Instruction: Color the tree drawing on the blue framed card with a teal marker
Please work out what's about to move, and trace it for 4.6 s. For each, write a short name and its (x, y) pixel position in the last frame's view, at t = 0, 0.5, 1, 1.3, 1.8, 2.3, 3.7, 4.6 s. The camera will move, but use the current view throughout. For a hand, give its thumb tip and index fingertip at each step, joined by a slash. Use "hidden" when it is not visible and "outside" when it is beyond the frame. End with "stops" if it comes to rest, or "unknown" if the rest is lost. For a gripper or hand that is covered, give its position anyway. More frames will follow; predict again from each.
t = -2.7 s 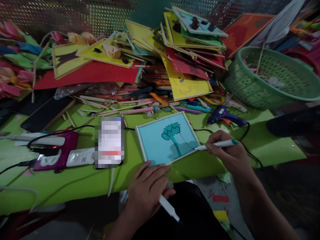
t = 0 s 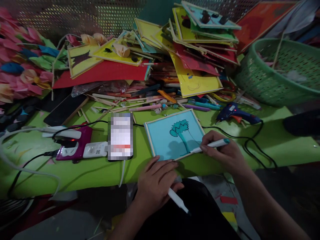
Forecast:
white marker with teal end: (210, 146) (218, 143) (224, 142) (228, 142) (227, 141) (245, 150) (228, 184) (163, 96)
white marker with blue tip: (178, 201) (178, 200) (177, 200) (177, 200) (177, 199) (164, 189) (185, 191) (153, 145)
left hand: (183, 183)/(177, 177) (183, 182)/(176, 178) (182, 182)/(176, 178) (183, 181)/(176, 178) (182, 181)/(176, 177) (179, 178)/(179, 172) (201, 190)/(195, 177) (155, 144)/(156, 144)
right hand: (200, 145)/(203, 148) (208, 143)/(211, 145) (213, 141)/(216, 144) (216, 140)/(219, 143) (218, 140)/(220, 142) (243, 152)/(238, 147) (239, 181)/(234, 183) (165, 97)/(160, 94)

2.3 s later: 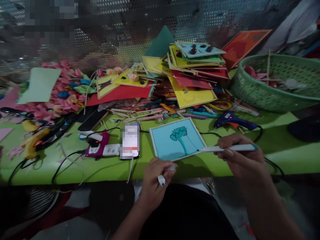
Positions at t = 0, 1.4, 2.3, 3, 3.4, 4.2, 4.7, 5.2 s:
white marker with teal end: (228, 148) (213, 177) (164, 107) (177, 115) (176, 114) (179, 108) (180, 119) (177, 126)
white marker with blue tip: (162, 179) (180, 183) (154, 145) (157, 142) (155, 142) (153, 144) (153, 144) (156, 143)
left hand: (173, 169)/(176, 168) (190, 179)/(190, 174) (156, 144)/(157, 145) (158, 141)/(158, 141) (158, 140)/(158, 140) (153, 142)/(155, 143) (153, 141)/(155, 142) (158, 142)/(158, 142)
right hand: (225, 149)/(224, 147) (219, 171)/(219, 175) (166, 109)/(162, 106) (178, 115)/(178, 113) (180, 113)/(179, 112) (186, 109)/(180, 107) (180, 118)/(179, 118) (176, 126)/(172, 126)

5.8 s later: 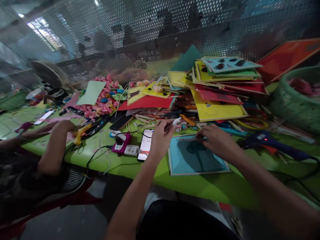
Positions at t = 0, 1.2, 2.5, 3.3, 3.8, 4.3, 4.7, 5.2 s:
blue framed card with tree drawing: (198, 155) (198, 155) (210, 177) stops
white marker with teal end: (191, 137) (199, 134) (199, 134) (199, 134) (199, 134) hidden hidden hidden
white marker with blue tip: (173, 124) (179, 134) (174, 146) (173, 148) (175, 147) (181, 147) (181, 147) (183, 149)
small light blue marker cap: hidden hidden hidden hidden (192, 139) (189, 141) (189, 143) (188, 149)
left hand: (177, 126)/(176, 124) (183, 138)/(180, 140) (179, 150)/(177, 154) (179, 152)/(179, 151) (179, 152)/(179, 152) (183, 152)/(183, 156) (185, 153)/(185, 154) (187, 155)/(186, 156)
right hand: (200, 138)/(198, 140) (263, 106)/(260, 103) (196, 147)/(195, 149) (193, 154)/(189, 156) (193, 141)/(194, 138) (189, 144)/(192, 141) (189, 145)/(188, 145) (188, 146)/(190, 152)

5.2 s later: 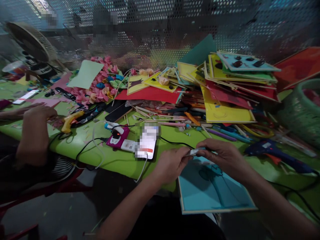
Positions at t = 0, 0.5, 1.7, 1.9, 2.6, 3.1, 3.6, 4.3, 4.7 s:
blue framed card with tree drawing: (215, 185) (215, 185) (201, 169) (201, 169) (200, 166) stops
white marker with teal end: hidden hidden (213, 153) (215, 157) (258, 174) (232, 171) (229, 172) stops
white marker with blue tip: (191, 153) (195, 154) hidden hidden (164, 120) stops
small light blue marker cap: (195, 152) hidden hidden hidden hidden (161, 121) stops
left hand: (190, 157)/(188, 157) (194, 159)/(191, 159) (185, 143)/(186, 140) (200, 157)/(200, 150) (185, 173)/(179, 178) (185, 184)/(184, 187) stops
right hand: (196, 149)/(195, 154) (198, 153)/(200, 160) (221, 157)/(220, 157) (219, 159)/(217, 158) (257, 173)/(247, 166) (228, 171)/(227, 169) (225, 172)/(224, 171) (224, 171)/(222, 171) (222, 170)/(221, 171)

